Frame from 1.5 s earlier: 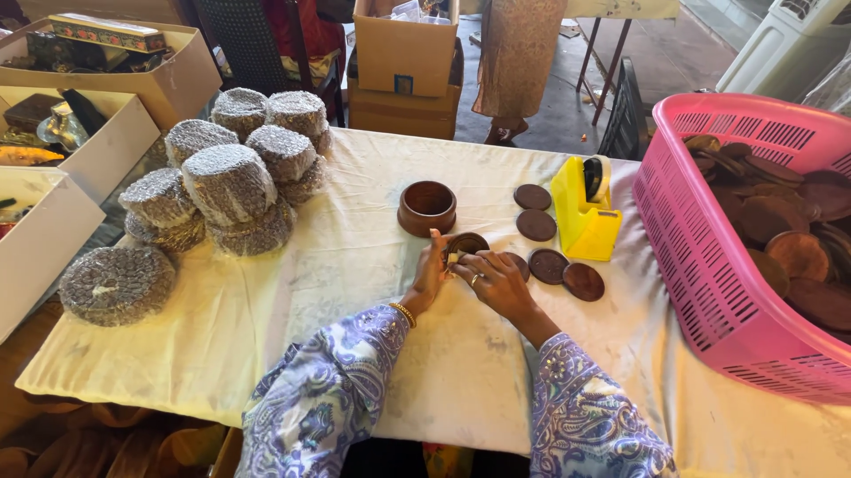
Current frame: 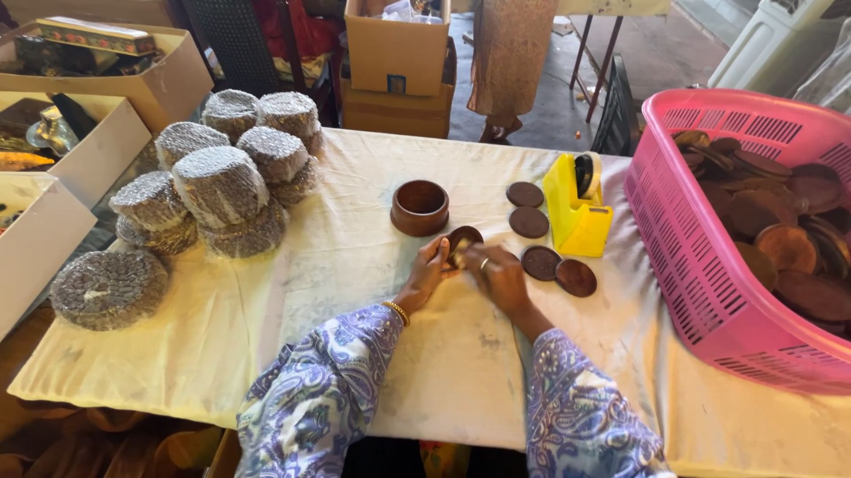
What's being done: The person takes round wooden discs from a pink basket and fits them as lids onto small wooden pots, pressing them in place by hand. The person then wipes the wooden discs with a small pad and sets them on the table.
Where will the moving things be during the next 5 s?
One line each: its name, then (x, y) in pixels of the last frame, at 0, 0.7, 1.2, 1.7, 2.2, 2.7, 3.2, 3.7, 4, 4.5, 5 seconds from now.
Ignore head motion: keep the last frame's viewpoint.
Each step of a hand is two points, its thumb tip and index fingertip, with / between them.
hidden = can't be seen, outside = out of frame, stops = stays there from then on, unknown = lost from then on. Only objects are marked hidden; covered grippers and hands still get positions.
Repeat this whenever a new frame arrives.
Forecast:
round dark wooden disc: (463, 246) (460, 246) (454, 243) (469, 258) (450, 243) (472, 263) (463, 243) (455, 255) (457, 257) (461, 251) (459, 259)
left hand: (447, 241)/(459, 239) (443, 238)/(456, 234) (439, 235)/(449, 230) (460, 250)/(467, 241) (431, 234)/(441, 228) (467, 258)/(470, 247) (451, 244)/(449, 220) (459, 262)/(461, 253) (460, 264)/(462, 249) (467, 260)/(461, 248) (467, 266)/(464, 259)
right hand: (470, 262)/(466, 252) (481, 260)/(463, 243) (471, 263)/(468, 251) (473, 270)/(466, 259) (474, 274)/(459, 259) (483, 254)/(477, 241) (466, 273)/(456, 252) (474, 260)/(474, 236) (473, 256)/(460, 233) (479, 249)/(476, 233) (478, 256)/(477, 233)

